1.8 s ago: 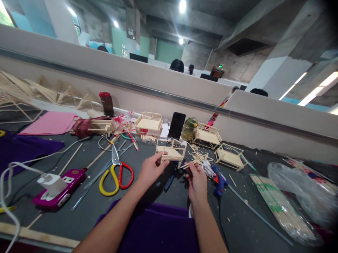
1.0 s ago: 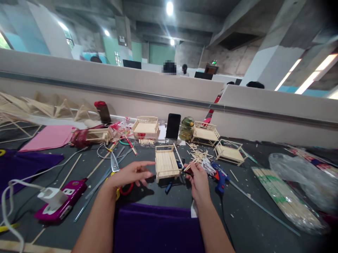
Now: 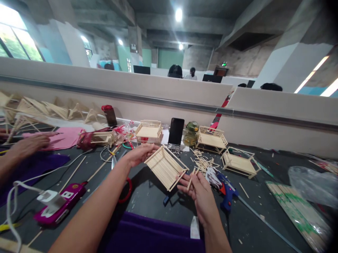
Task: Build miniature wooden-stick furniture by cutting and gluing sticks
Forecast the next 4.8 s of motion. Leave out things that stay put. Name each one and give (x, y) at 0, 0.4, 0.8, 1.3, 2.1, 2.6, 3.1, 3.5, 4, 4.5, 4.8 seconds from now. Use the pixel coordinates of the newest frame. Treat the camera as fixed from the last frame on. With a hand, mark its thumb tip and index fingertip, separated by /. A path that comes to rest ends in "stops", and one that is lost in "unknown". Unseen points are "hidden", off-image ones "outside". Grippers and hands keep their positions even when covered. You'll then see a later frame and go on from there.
miniature wooden-stick bed: (166, 168) (161, 173) (153, 161) (160, 161) (165, 161) (165, 163) stops
short wooden stick: (191, 179) (179, 175) (183, 175) (172, 180) (179, 181) (166, 178) stops
short wooden stick: (195, 175) (183, 172) (186, 173) (175, 177) (182, 181) (169, 180) stops
left hand: (157, 145)/(161, 149) (147, 164)/(150, 156) (141, 163)/(137, 157) (151, 169)/(147, 159) (155, 172)/(153, 161) (159, 178)/(154, 162) (160, 179)/(154, 162) (160, 179)/(155, 162) (162, 179)/(156, 163) (162, 178)/(157, 163) (162, 184)/(157, 162)
right hand: (191, 173)/(188, 175) (183, 167)/(182, 169) (184, 170)/(181, 172) (172, 174)/(168, 173) (181, 176)/(181, 179) (171, 175)/(171, 177) stops

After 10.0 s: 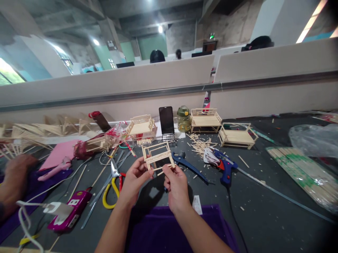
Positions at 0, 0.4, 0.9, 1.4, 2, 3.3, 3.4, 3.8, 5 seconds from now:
miniature wooden-stick bed: (158, 157) (158, 158) (158, 158) (158, 158) (158, 158) (154, 156) (154, 156) (166, 171) (166, 174)
short wooden stick: (161, 168) (160, 168) (160, 168) (160, 168) (161, 168) (157, 168) (161, 168) (168, 164) (188, 153)
short wooden stick: (162, 172) (162, 172) (161, 172) (162, 173) (161, 174) (174, 193) stops
left hand: (154, 170)/(151, 156) (155, 171)/(151, 156) (155, 172)/(151, 157) (154, 170)/(152, 158) (155, 169)/(152, 158) (148, 167)/(148, 157) (146, 166)/(148, 157) (154, 181)/(160, 160) (161, 162)/(163, 151)
right hand: (165, 165)/(167, 168) (164, 165)/(167, 168) (164, 165)/(167, 169) (164, 165)/(167, 168) (163, 167)/(166, 169) (167, 168)/(163, 167) (171, 169)/(168, 170) (176, 165)/(174, 165) (192, 155)/(191, 153)

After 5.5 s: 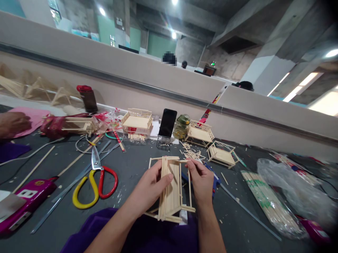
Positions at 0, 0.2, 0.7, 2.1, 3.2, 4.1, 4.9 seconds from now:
miniature wooden-stick bed: (171, 188) (170, 187) (161, 159) (165, 162) (169, 164) stops
blue hot glue gun: (214, 180) (214, 180) (213, 179) (220, 178) (197, 161) stops
short wooden stick: (182, 161) (183, 161) (179, 192) (179, 192) (179, 192) hidden hidden
left hand: (177, 175)/(179, 163) (176, 175)/(176, 160) (163, 159)/(149, 139) (167, 161)/(158, 143) (170, 171)/(162, 148) stops
right hand: (190, 162)/(187, 160) (190, 161)/(188, 158) (211, 184)/(213, 192) (217, 179)/(214, 177) (190, 172)/(187, 165) (191, 170)/(190, 162) (190, 171)/(189, 161)

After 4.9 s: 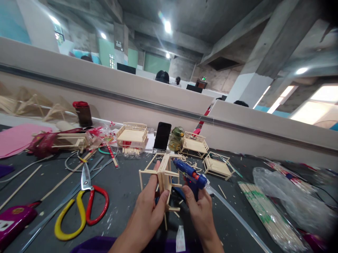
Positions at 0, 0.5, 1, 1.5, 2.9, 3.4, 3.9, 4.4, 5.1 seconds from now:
miniature wooden-stick bed: (164, 181) (166, 183) (166, 185) (166, 184) (166, 184) (166, 185) (166, 185) (165, 183) (152, 170)
blue hot glue gun: (192, 176) (192, 176) (191, 176) (190, 176) (191, 176) (193, 177) (191, 177) (201, 177) (210, 189)
left hand: (166, 190)/(159, 165) (166, 187)/(156, 162) (166, 184)/(155, 161) (167, 184)/(155, 162) (168, 186)/(156, 161) (168, 185)/(155, 161) (168, 186)/(155, 161) (166, 183)/(155, 160) (152, 171)/(144, 152)
right hand: (185, 187)/(184, 176) (186, 187)/(183, 179) (186, 186)/(183, 178) (185, 187)/(183, 180) (186, 188)/(184, 181) (186, 188)/(186, 177) (186, 188)/(184, 181) (194, 186)/(190, 182) (207, 182)/(205, 197)

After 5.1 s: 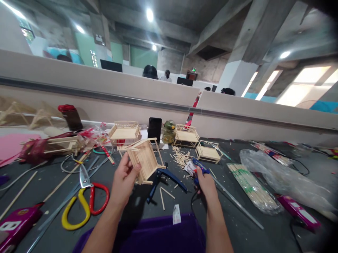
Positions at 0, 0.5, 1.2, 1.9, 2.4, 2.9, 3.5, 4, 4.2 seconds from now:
miniature wooden-stick bed: (144, 161) (152, 168) (154, 167) (156, 170) (155, 174) (152, 171) (143, 168) (141, 164) (141, 161)
left hand: (142, 161)/(135, 147) (147, 166)/(145, 154) (151, 167)/(149, 156) (151, 167)/(147, 155) (150, 166)/(146, 159) (146, 166)/(144, 160) (134, 164)/(134, 162) (135, 165)/(132, 160) (136, 164)/(132, 158)
right hand: (196, 167)/(196, 180) (173, 160)/(171, 161) (171, 162)/(168, 162) (171, 161)/(169, 160) (168, 162)/(165, 171) (170, 161)/(166, 165) (164, 176)/(163, 175) (168, 192)/(168, 194) (170, 188)/(169, 192)

